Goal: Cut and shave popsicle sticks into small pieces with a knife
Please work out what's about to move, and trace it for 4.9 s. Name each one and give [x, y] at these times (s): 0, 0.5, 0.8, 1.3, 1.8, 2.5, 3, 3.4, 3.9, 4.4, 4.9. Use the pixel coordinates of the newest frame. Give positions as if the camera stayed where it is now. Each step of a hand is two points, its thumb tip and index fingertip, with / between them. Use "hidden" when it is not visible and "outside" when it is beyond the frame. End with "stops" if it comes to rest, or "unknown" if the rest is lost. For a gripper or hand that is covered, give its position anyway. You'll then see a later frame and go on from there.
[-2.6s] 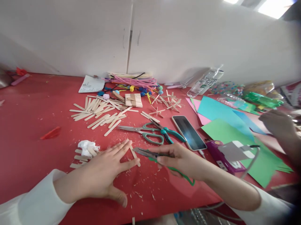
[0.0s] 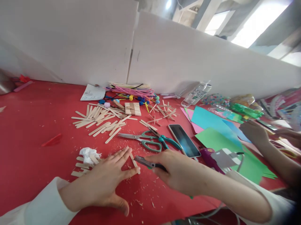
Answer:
green utility knife: [155, 166] [152, 167] [158, 166] [155, 171] [151, 166] [159, 162] [159, 167] [157, 173] stops
right hand: [159, 170]/[146, 171] [156, 171]/[143, 170] [155, 170]/[145, 164] [157, 174]/[143, 165] [158, 168]/[147, 168] [157, 167]/[143, 161] [157, 170]/[145, 165] [160, 173]/[146, 169] [159, 173]/[146, 171] [159, 175]/[147, 176] [159, 174]/[148, 175]

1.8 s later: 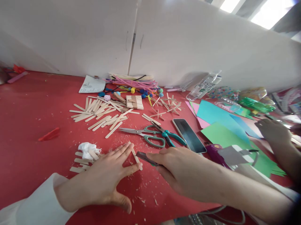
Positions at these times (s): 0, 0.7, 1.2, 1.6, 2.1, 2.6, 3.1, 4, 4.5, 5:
green utility knife: [154, 162] [163, 159] [163, 164] [161, 170] [161, 169] [160, 170] [161, 170] [160, 171] [150, 165] [151, 161]
right hand: [161, 166]/[150, 164] [161, 165]/[145, 157] [161, 168]/[147, 162] [163, 171]/[148, 166] [162, 171]/[148, 168] [163, 173]/[150, 173] [163, 171]/[150, 172] [165, 176]/[146, 170] [165, 182]/[158, 192] [159, 166]/[146, 162]

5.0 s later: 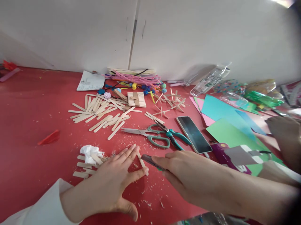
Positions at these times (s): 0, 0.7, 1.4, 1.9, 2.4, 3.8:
green utility knife: [157, 165] [162, 171] [171, 174] [169, 183] [167, 180] [153, 168]
left hand: [139, 223]/[146, 170] [138, 214]/[146, 172] [144, 206]/[147, 171] [144, 193]/[145, 170] [142, 199]/[146, 169] [141, 203]/[146, 171]
right hand: [166, 171]/[151, 166] [170, 179]/[153, 174] [169, 171]/[153, 162] [173, 191]/[155, 165] [172, 187]/[156, 165] [170, 196]/[151, 167]

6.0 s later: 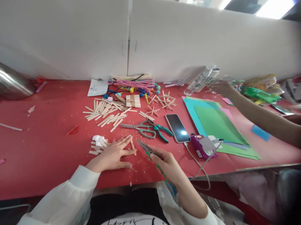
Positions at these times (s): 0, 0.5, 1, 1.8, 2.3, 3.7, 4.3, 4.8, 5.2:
green utility knife: [151, 153] [156, 156] [157, 157] [148, 164] [147, 164] hidden [141, 154] [148, 154] [152, 160]
wooden popsicle stick: [133, 146] [132, 144] [133, 154] [135, 151] stops
left hand: [131, 166]/[136, 151] [135, 152]/[129, 144] [128, 146]/[131, 147] [133, 183]/[139, 156] [131, 180]/[139, 156] [133, 183]/[139, 157] [133, 180]/[139, 157] [135, 185]/[139, 157] [134, 181]/[139, 157]
right hand: [149, 154]/[145, 147] [155, 159]/[151, 149] [155, 160]/[151, 151] [152, 168]/[144, 155] [151, 167]/[144, 156] unknown

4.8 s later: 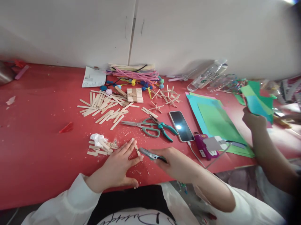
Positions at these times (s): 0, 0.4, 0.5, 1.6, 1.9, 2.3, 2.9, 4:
green utility knife: [155, 157] [158, 163] [158, 163] [155, 164] [154, 165] stops
left hand: [139, 189]/[143, 158] [138, 185]/[143, 158] [138, 184]/[143, 158] [135, 181]/[143, 158] [134, 181]/[143, 158] [134, 180]/[142, 158] [135, 179]/[143, 158] [138, 180]/[143, 158]
right hand: [158, 161]/[144, 156] [157, 160]/[149, 155] [157, 161]/[149, 155] [159, 168]/[148, 154] stops

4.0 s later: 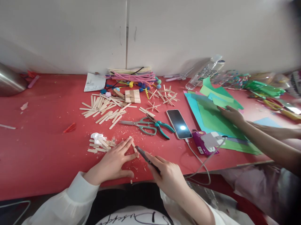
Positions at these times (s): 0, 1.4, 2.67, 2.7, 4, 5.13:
green utility knife: [149, 162] [153, 158] [150, 160] [150, 160] [146, 160] [141, 153]
right hand: [153, 164]/[145, 154] [154, 161]/[147, 152] [154, 163]/[146, 152] [154, 163]/[146, 152] [151, 167]/[142, 150] [151, 172]/[142, 153]

